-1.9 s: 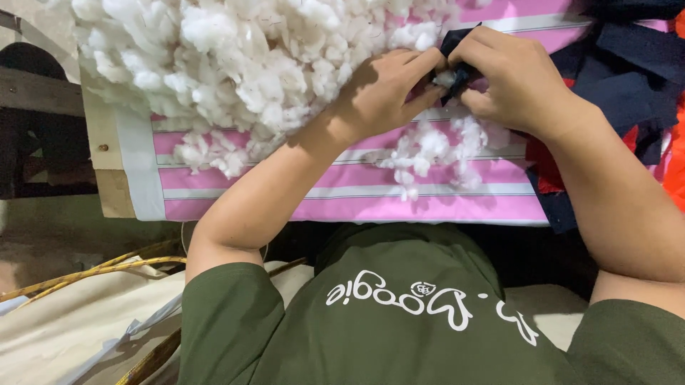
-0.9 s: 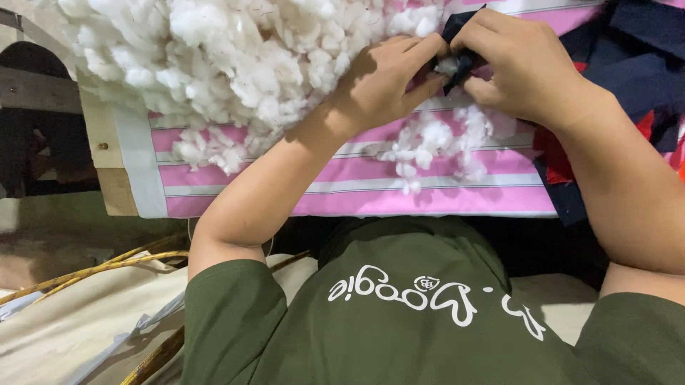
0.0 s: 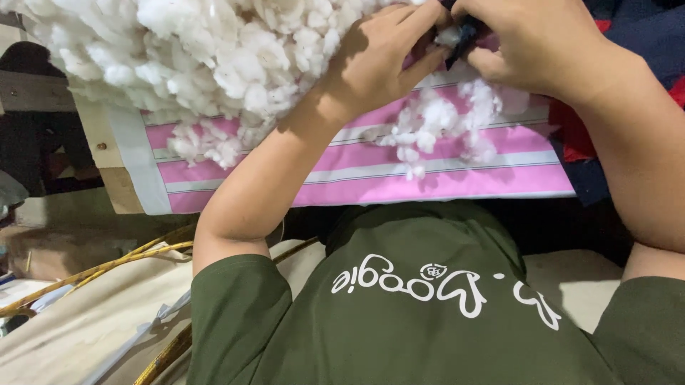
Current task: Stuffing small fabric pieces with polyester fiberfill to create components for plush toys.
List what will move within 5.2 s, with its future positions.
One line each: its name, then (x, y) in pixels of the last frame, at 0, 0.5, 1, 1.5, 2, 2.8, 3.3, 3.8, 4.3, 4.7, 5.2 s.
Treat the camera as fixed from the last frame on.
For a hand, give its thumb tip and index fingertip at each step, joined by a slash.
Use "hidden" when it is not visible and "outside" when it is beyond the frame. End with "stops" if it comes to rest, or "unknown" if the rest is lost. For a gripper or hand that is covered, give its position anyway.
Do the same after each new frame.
small dark navy fabric piece: (460, 27) (462, 30) (466, 12) outside outside outside outside outside outside outside outside
left hand: (449, 47)/(437, 36) (445, 52)/(441, 35) (446, 46)/(438, 29) (442, 40)/(431, 32) (418, 40)/(422, 40) (433, 20)/(435, 11) (450, 54)/(469, 14) (446, 46)/(446, 53) (451, 56)/(448, 52) (447, 49)/(442, 59) (439, 42)/(434, 55)

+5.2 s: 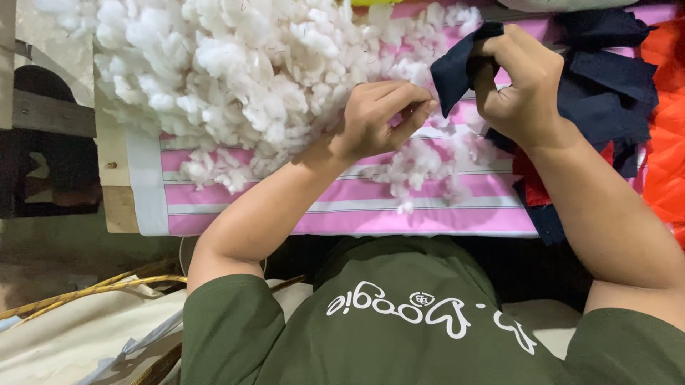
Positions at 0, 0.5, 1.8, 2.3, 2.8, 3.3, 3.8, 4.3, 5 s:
small dark navy fabric piece: (459, 66) (452, 76) (445, 86) stops
left hand: (431, 100)/(425, 110) (436, 106)/(419, 114) (436, 113)/(421, 116) (435, 114)/(420, 118) (432, 115)/(421, 116) stops
right hand: (492, 60)/(477, 63) (487, 72)/(466, 65) (471, 84)/(453, 76) (470, 85)/(452, 80) (465, 89)/(451, 80) stops

